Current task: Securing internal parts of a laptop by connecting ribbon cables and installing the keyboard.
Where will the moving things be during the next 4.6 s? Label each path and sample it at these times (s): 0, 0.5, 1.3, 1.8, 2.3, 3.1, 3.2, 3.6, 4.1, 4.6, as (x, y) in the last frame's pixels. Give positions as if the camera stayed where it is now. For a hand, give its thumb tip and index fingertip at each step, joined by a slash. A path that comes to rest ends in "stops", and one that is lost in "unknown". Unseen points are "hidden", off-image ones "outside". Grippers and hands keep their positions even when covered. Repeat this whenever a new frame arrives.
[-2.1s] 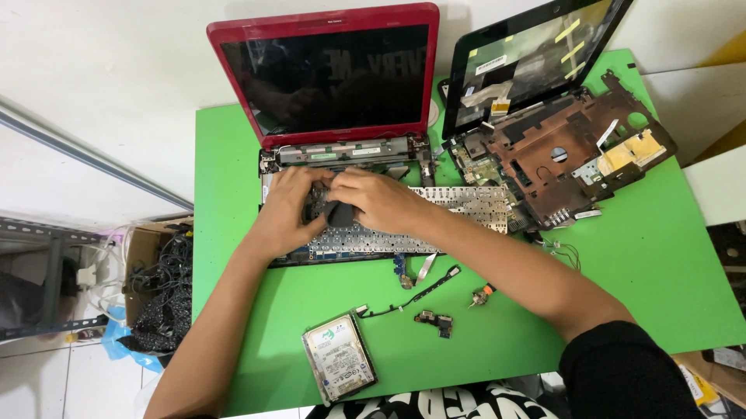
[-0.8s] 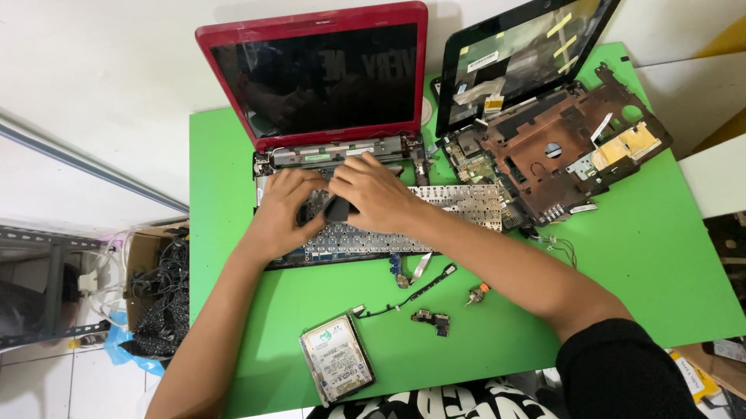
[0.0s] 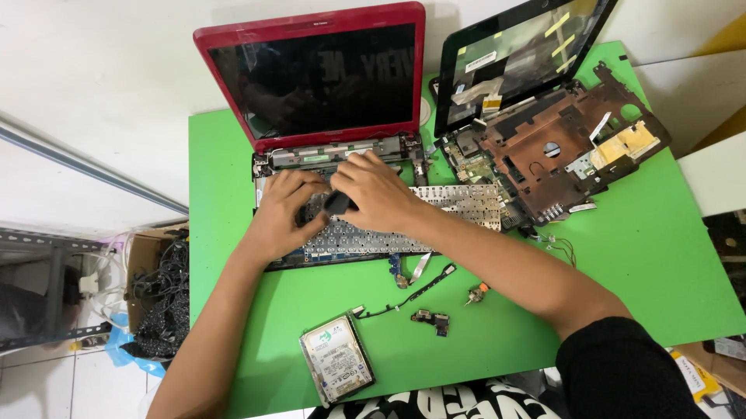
small black cloth: (337, 204) (336, 211) (338, 218) (332, 259) (344, 281) (345, 258) (350, 263) (346, 225) (345, 239) (340, 208)
right hand: (337, 204)/(337, 193) (336, 215)/(334, 202) (336, 222)/(333, 212) (346, 256)/(333, 248) (360, 273)/(349, 265) (361, 256)/(354, 252) (364, 259)/(357, 256) (361, 229)/(353, 222) (362, 242)/(353, 238) (355, 208)/(341, 196)

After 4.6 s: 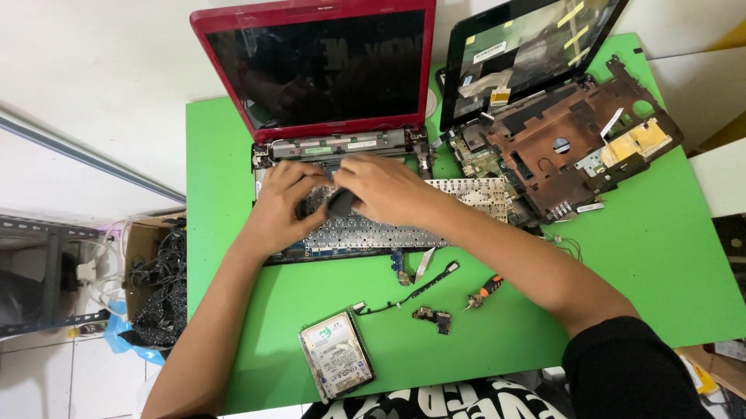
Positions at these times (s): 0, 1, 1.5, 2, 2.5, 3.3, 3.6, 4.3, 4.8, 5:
small black cloth: (342, 203) (336, 196) (335, 202) (333, 213) (339, 217) (350, 228) (357, 261) (353, 268) (359, 264) (359, 253)
right hand: (357, 202)/(344, 189) (352, 192)/(342, 180) (349, 201)/(339, 184) (354, 210)/(338, 193) (353, 211)/(340, 194) (371, 219)/(350, 201) (382, 238)/(361, 238) (381, 246)/(366, 248) (383, 250)/(376, 251) (381, 245)/(372, 245)

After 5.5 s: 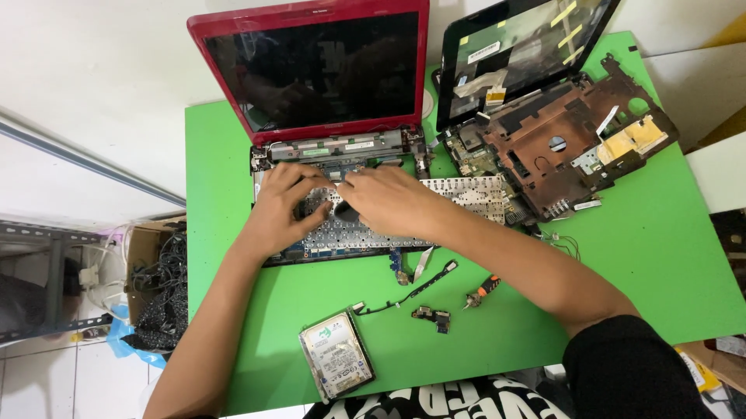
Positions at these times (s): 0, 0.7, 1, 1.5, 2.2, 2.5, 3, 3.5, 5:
small black cloth: (346, 212) (342, 201) (343, 191) (337, 198) (343, 214) (345, 197) (350, 209) (356, 234) (359, 254)
right hand: (365, 212)/(351, 192) (361, 201)/(346, 184) (363, 188)/(345, 170) (357, 195)/(339, 183) (359, 209)/(344, 194) (366, 195)/(352, 180) (368, 205)/(353, 189) (376, 227)/(361, 216) (379, 236)/(373, 243)

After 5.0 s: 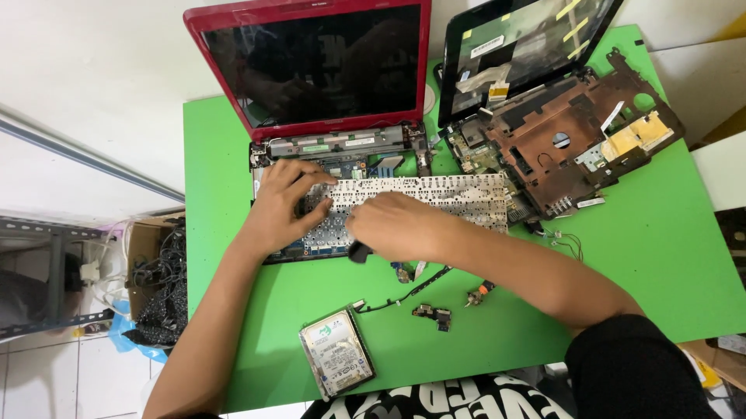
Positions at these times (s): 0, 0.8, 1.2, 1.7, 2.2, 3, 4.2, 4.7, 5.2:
small black cloth: (359, 251) (358, 220) (370, 222) (376, 258) (383, 263) (379, 267) (377, 239) (376, 239) (375, 245)
left hand: (329, 203)/(333, 183) (341, 213)/(347, 208) (359, 204)/(354, 178) (372, 210)/(354, 193) (364, 204)/(352, 189) (364, 203)/(345, 193) (363, 203)/(347, 192) (361, 202)/(352, 185) (363, 202)/(349, 190)
right hand: (380, 234)/(374, 240) (385, 226)/(379, 219) (386, 224)/(377, 211) (379, 248)/(372, 238) (383, 251)/(374, 243) (379, 262)/(375, 251) (382, 236)/(376, 225) (381, 233)/(376, 225) (380, 240)/(375, 232)

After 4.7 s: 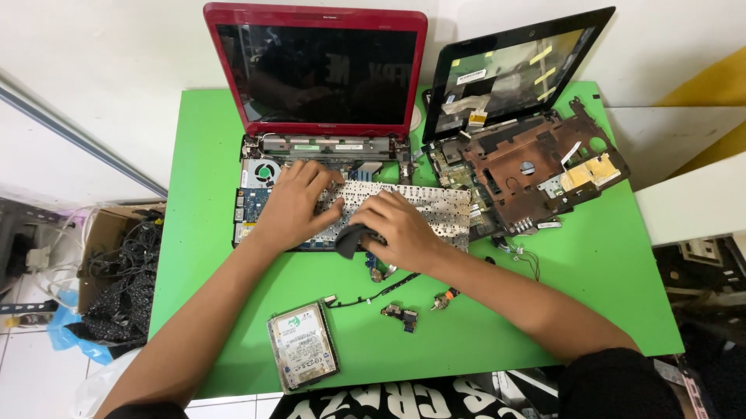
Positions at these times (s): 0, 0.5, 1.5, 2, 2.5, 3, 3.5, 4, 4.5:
small black cloth: (352, 239) (350, 244) (356, 210) (350, 206) (353, 206) (349, 206) (355, 198) (343, 202) (352, 195)
right hand: (358, 234)/(353, 226) (356, 240)/(352, 232) (359, 212)/(351, 201) (357, 204)/(351, 196) (363, 210)/(351, 198) (356, 202)/(349, 192) (367, 191)/(357, 180) (357, 198)/(349, 188) (374, 195)/(348, 175)

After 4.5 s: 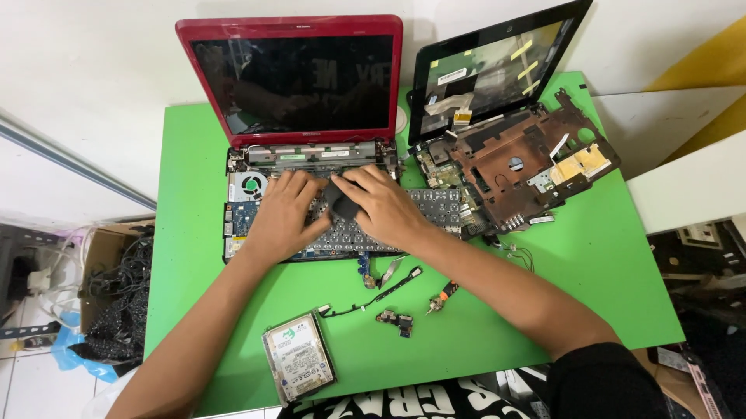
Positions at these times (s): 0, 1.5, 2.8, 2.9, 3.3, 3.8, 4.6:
small black cloth: (342, 201) (342, 230) (340, 221) (342, 212) (350, 191) (343, 228) (345, 236)
right hand: (363, 200)/(336, 182) (344, 231)/(342, 223) (345, 221)/(345, 212) (344, 213)/(346, 205) (360, 196)/(354, 183) (344, 229)/(342, 221) (345, 238)/(344, 231)

